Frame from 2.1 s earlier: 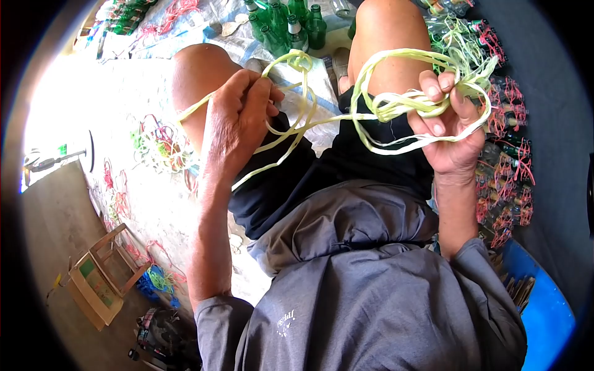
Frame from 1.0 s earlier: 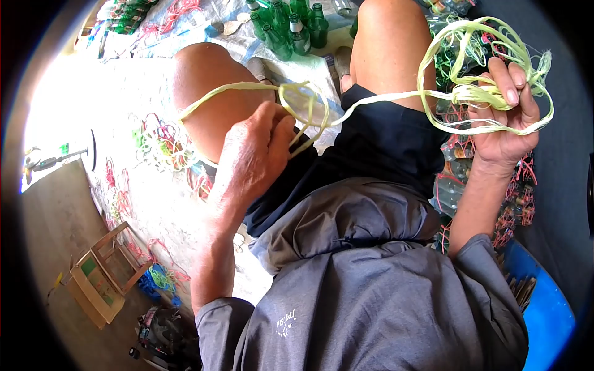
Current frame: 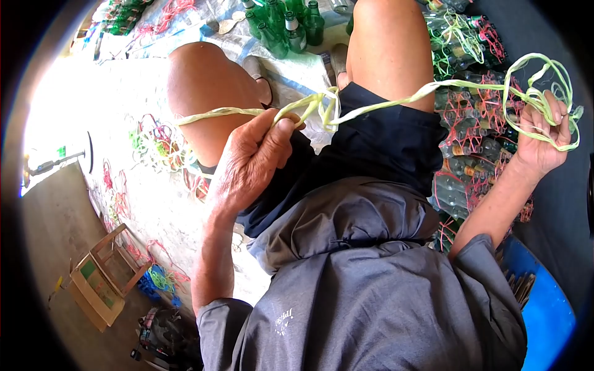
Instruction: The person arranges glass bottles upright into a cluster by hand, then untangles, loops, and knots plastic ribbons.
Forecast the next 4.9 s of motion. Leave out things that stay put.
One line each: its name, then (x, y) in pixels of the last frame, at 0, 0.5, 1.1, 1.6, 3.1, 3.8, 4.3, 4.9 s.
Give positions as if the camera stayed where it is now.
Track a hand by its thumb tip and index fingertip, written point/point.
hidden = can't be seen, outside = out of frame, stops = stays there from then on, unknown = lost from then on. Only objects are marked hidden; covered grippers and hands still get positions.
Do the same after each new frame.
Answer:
pale yellow-green plastic ribbon: (381, 105) (373, 92) (358, 105) (340, 94) (326, 99) (312, 58) (323, 80) (300, 106)
left hand: (291, 120)/(302, 130) (255, 102)/(273, 114) (199, 89)/(230, 96) (191, 82)/(222, 85) (186, 79)/(213, 81) (174, 90)/(189, 89) (192, 87)/(214, 92) (172, 96)/(193, 100)
right hand: (568, 121)/(563, 117) (547, 119)/(544, 115) (526, 110)/(522, 108) (482, 105)/(480, 108) (348, 109)/(345, 98) (397, 94)/(399, 101) (485, 91)/(476, 90) (499, 112)/(499, 107)

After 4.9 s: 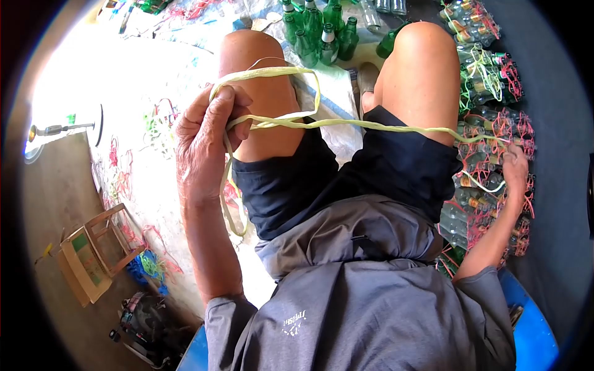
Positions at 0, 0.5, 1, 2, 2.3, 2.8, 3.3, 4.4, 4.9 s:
pale yellow-green plastic ribbon: (334, 122) (317, 126) (325, 89) (303, 103) (295, 109) (261, 123) (297, 121) (437, 117) (371, 92)
left hand: (223, 88)/(243, 98) (257, 77)/(277, 86) (223, 81)/(243, 88) (142, 114)/(147, 115) (129, 122)/(132, 123) (137, 110)/(149, 113) (211, 79)/(230, 96) (215, 26)/(219, 40) outside/(267, 6)
right hand: (510, 151)/(511, 146) (344, 147)/(341, 135) (516, 111)/(499, 123) (503, 142)/(498, 146) (504, 151)/(499, 155) (501, 126)/(503, 116) (310, 131)/(305, 113) (500, 170)/(495, 178) (468, 165)/(466, 172)

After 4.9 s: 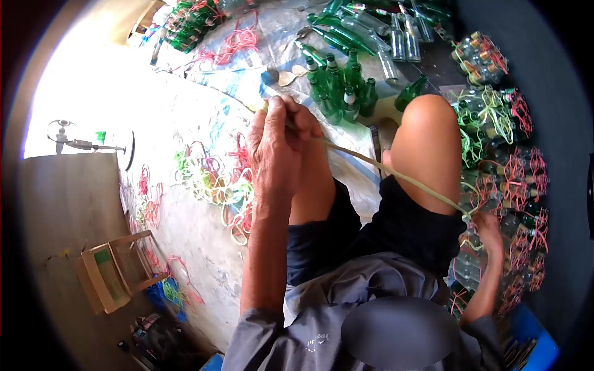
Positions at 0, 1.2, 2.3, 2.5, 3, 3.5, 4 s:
pale yellow-green plastic ribbon: (385, 169) (343, 180) (351, 178) (368, 176) (386, 89) (371, 116) (389, 120)
left hand: (275, 99)/(294, 108) (284, 121)/(307, 134) (306, 187)/(308, 176) (306, 188)/(302, 183) (321, 95)/(320, 94) (297, 128)/(295, 127) (322, 120)/(323, 118)
right hand: (477, 217)/(476, 224) (335, 198)/(334, 170) (408, 214)/(405, 213) (437, 180)/(430, 186) (451, 98)/(448, 110) (460, 124)/(457, 134) (459, 136)/(457, 145)

